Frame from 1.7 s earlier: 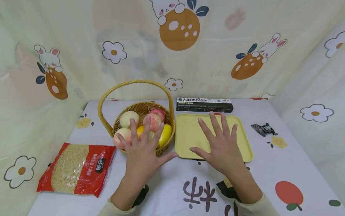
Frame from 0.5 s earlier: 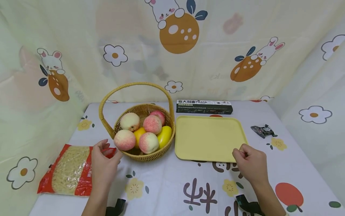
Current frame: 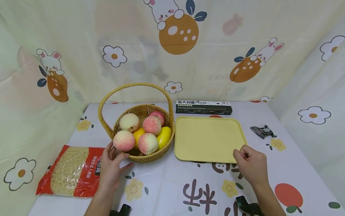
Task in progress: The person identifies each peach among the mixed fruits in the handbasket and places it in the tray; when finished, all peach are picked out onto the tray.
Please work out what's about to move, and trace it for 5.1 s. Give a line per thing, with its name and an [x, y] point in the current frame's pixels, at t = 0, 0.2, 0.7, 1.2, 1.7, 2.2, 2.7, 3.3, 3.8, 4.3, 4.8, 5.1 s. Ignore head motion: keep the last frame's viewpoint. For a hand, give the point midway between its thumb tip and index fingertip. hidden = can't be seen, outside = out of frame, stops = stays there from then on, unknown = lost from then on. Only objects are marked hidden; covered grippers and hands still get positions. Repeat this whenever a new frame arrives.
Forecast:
pink peach: [152, 125] [152, 125] [152, 125] [152, 125] [152, 125] [151, 126] [152, 123] [150, 121] [154, 116] [182, 109] [202, 106] [201, 108]
right hand: [242, 154] [243, 154] [221, 139] [181, 125] [155, 121] [148, 126] [151, 125] [151, 124] [155, 120] [181, 112] [200, 108] [199, 109]

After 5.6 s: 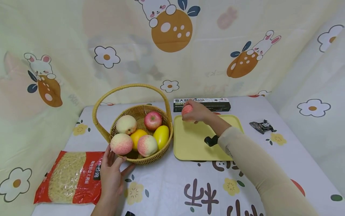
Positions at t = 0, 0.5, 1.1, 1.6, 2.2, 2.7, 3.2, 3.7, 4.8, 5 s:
right hand: [188, 113] [186, 117] [187, 117] [193, 111] [213, 118] [220, 128] [196, 133] [171, 135] [146, 145] [146, 148]

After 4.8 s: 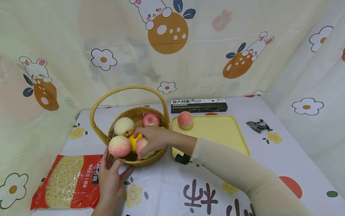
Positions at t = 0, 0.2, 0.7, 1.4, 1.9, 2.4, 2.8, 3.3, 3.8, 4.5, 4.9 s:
pink and cream peach: [145, 148] [145, 148] [145, 147] [144, 142] [159, 134] [182, 126] [203, 119] [212, 114] [205, 115] [204, 119] [204, 119]
right hand: [144, 146] [144, 150] [145, 150] [144, 142] [159, 135] [180, 127] [201, 119] [210, 114] [203, 114] [203, 117] [203, 118]

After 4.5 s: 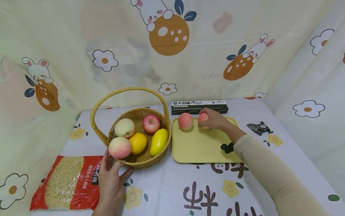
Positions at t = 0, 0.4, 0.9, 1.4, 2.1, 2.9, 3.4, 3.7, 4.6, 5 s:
right hand: [204, 119] [203, 119] [203, 119] [203, 118] [208, 116] [207, 126] [184, 128] [164, 132] [131, 126] [128, 125]

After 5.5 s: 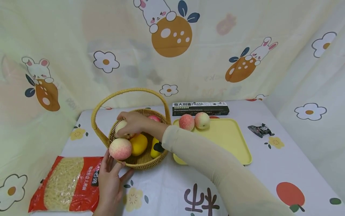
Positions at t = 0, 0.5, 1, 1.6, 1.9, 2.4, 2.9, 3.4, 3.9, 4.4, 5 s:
pale cream peach: [124, 129] [123, 130] [124, 129] [128, 128] [129, 127] [133, 127] [151, 126] [184, 122] [218, 128] [235, 127] [227, 121]
right hand: [124, 126] [124, 129] [125, 129] [129, 129] [131, 129] [134, 128] [151, 127] [181, 122] [214, 126] [231, 123] [224, 118]

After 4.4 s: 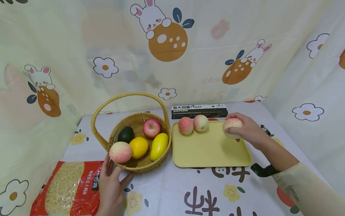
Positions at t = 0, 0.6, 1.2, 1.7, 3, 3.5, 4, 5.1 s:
pale cream peach: [232, 128] [225, 122] [222, 125] stops
right hand: [229, 124] [222, 119] [220, 122] [219, 123] [234, 126] [228, 137] [200, 135] [142, 138]

